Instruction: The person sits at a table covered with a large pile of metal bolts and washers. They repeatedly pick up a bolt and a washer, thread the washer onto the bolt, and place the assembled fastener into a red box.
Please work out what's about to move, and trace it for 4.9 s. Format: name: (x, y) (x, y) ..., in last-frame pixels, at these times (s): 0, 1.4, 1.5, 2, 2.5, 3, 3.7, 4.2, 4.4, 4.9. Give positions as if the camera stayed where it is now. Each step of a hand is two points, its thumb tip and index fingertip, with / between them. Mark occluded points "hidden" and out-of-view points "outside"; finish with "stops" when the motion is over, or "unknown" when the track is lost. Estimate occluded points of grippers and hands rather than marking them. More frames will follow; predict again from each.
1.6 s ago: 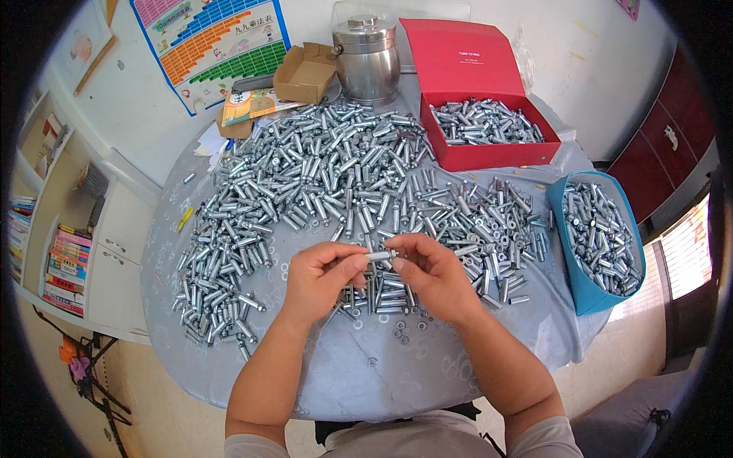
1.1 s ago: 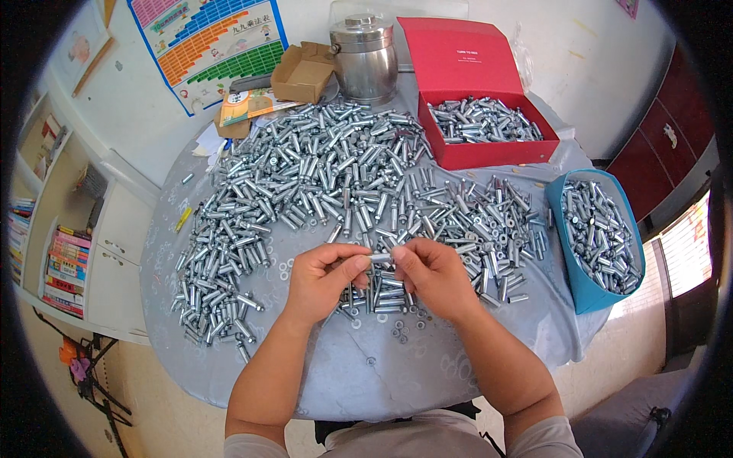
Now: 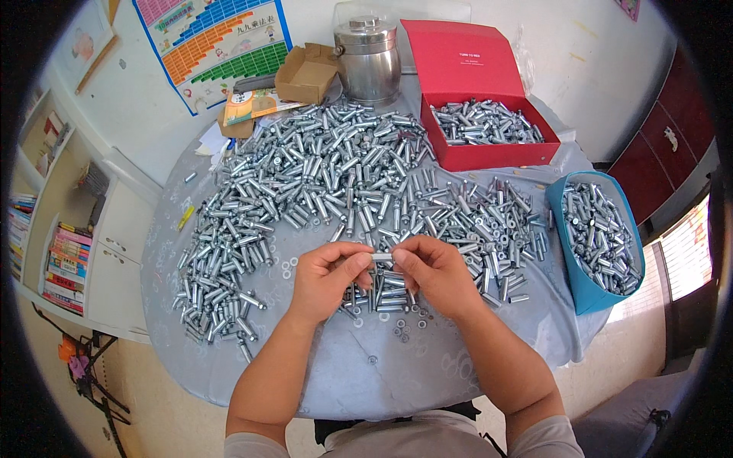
silver expansion bolt: hidden hidden hidden hidden hidden (336, 235) (361, 253) (380, 259) stops
right hand: (397, 259)/(393, 252) (402, 250)/(399, 245) (398, 258)/(392, 254) (404, 252)/(401, 254) (402, 256)/(402, 255) (464, 221)/(475, 200) (405, 249)/(408, 243) (398, 256)/(402, 262) (400, 257)/(398, 258) (393, 272)/(394, 258)

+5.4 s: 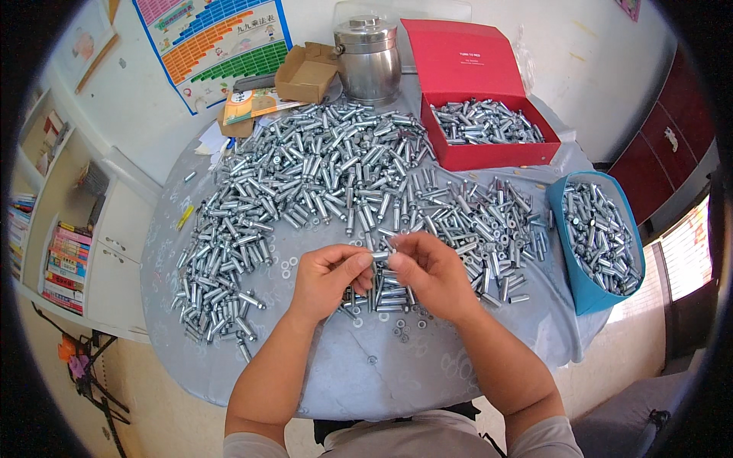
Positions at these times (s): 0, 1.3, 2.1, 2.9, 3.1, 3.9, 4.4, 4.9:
silver expansion bolt: (379, 255) (379, 256) (377, 259) (375, 256) (393, 263) hidden hidden hidden
silver expansion bolt: hidden hidden hidden hidden hidden (349, 218) (381, 238) (384, 249)
left hand: (363, 256)/(371, 256) (362, 251)/(368, 267) (374, 267)/(370, 252) (360, 262)/(351, 255) (372, 273)/(373, 265) (352, 229)/(338, 217) (372, 242)/(369, 230) (373, 254)/(376, 243)
right hand: (393, 259)/(392, 249) (396, 261)/(397, 250) (392, 259)/(390, 258) (426, 234)/(424, 238) (449, 222)/(452, 218) (431, 237)/(433, 224) (413, 239)/(412, 247) (406, 248)/(404, 260)

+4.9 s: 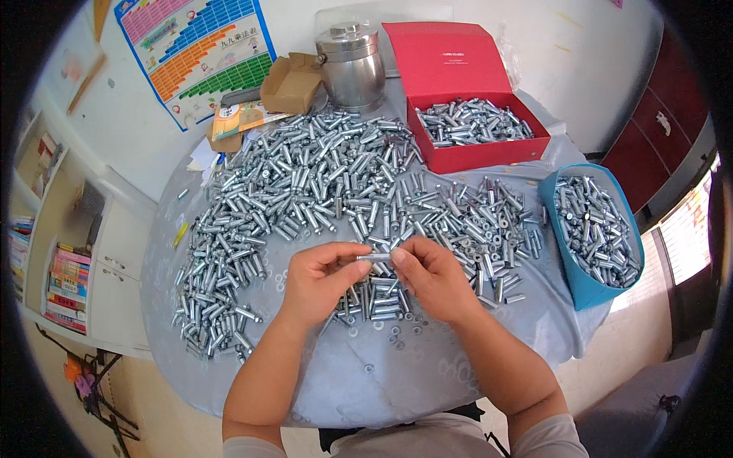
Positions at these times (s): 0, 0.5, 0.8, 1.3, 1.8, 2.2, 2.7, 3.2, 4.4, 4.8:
left hand: (363, 264)/(366, 252) (359, 257)/(364, 249) (360, 256)/(366, 250) (360, 257)/(366, 251) (355, 247)/(360, 263) (347, 240)/(348, 270) (357, 248)/(359, 267) (352, 253)/(353, 244) (364, 243)/(347, 242) (358, 246)/(353, 239)
right hand: (396, 255)/(395, 267) (394, 257)/(389, 246) (394, 257)/(390, 244) (394, 254)/(391, 247) (395, 261)/(394, 250) (388, 266)/(390, 252) (400, 248)/(398, 245) (418, 241)/(412, 242) (420, 243)/(426, 231) (418, 237)/(421, 230)

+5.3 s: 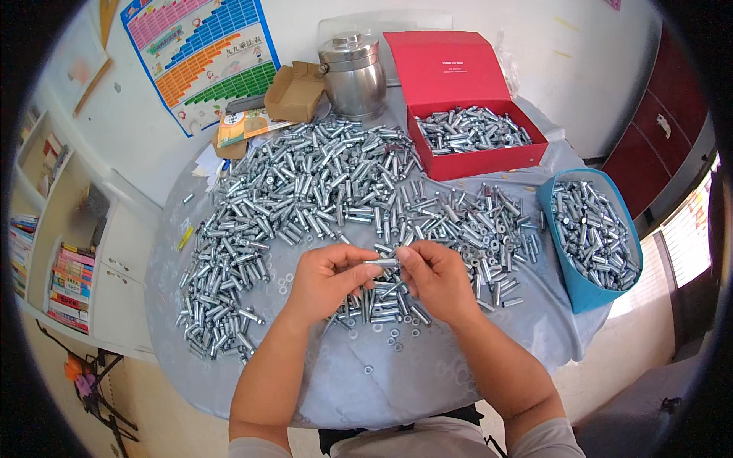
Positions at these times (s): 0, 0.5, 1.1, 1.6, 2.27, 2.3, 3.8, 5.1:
left hand: (372, 269)/(374, 259) (368, 259)/(373, 259) (365, 254)/(369, 254) (362, 253)/(367, 253) (364, 248)/(372, 249) (366, 250)/(374, 246) (360, 260)/(361, 257) (366, 262)/(369, 249)
right hand: (400, 251)/(403, 272) (397, 263)/(395, 250) (393, 265)/(393, 255) (394, 264)/(392, 254) (397, 262)/(398, 249) (397, 260)/(399, 249) (412, 252)/(412, 250) (396, 252)/(396, 276)

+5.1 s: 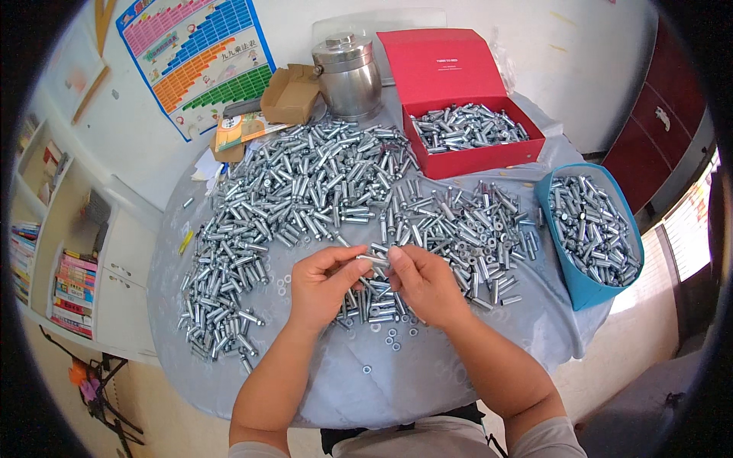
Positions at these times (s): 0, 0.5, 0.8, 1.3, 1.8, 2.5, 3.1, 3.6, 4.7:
silver expansion bolt: hidden hidden hidden hidden hidden hidden hidden (373, 235) (378, 261)
left hand: (362, 263)/(365, 250) (359, 262)/(363, 260) (356, 261)/(360, 258) (357, 258)/(361, 259) (356, 255)/(357, 263) (366, 265)/(370, 258) (378, 243)/(367, 243) (369, 243)/(364, 236) (359, 260)/(360, 257)
right hand: (392, 253)/(393, 277) (388, 266)/(387, 256) (390, 261)/(388, 249) (392, 260)/(386, 250) (391, 262)/(388, 256) (393, 258)/(392, 263) (434, 238)/(436, 227) (426, 235)/(428, 231) (392, 265)/(390, 256)

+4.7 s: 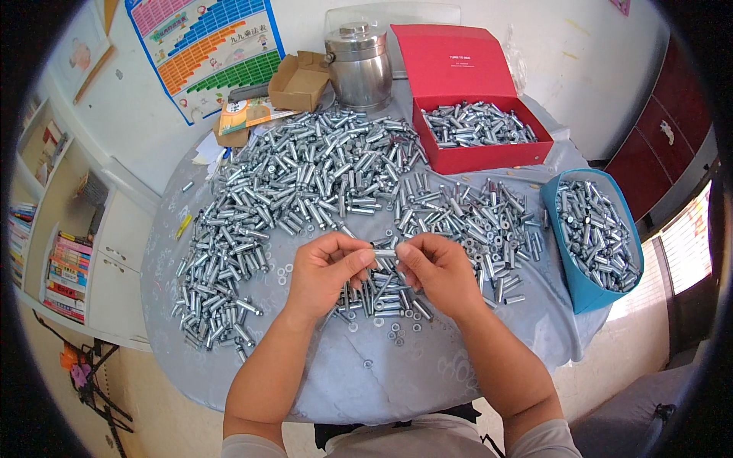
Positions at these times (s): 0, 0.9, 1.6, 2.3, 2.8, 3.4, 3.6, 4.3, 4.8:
left hand: (366, 251)/(366, 248) (363, 246)/(365, 248) (368, 249)/(371, 250) (380, 224)/(391, 217) (382, 224)/(391, 211) (383, 260)/(376, 248) (379, 266)/(377, 251) (367, 256)/(373, 244) (361, 249)/(371, 237)
right hand: (399, 258)/(397, 248) (403, 248)/(398, 245) (397, 261)/(398, 258) (438, 234)/(441, 223) (439, 233)/(442, 224) (406, 241)/(407, 250) (398, 250)/(398, 263) (400, 254)/(397, 245) (399, 256)/(395, 244)

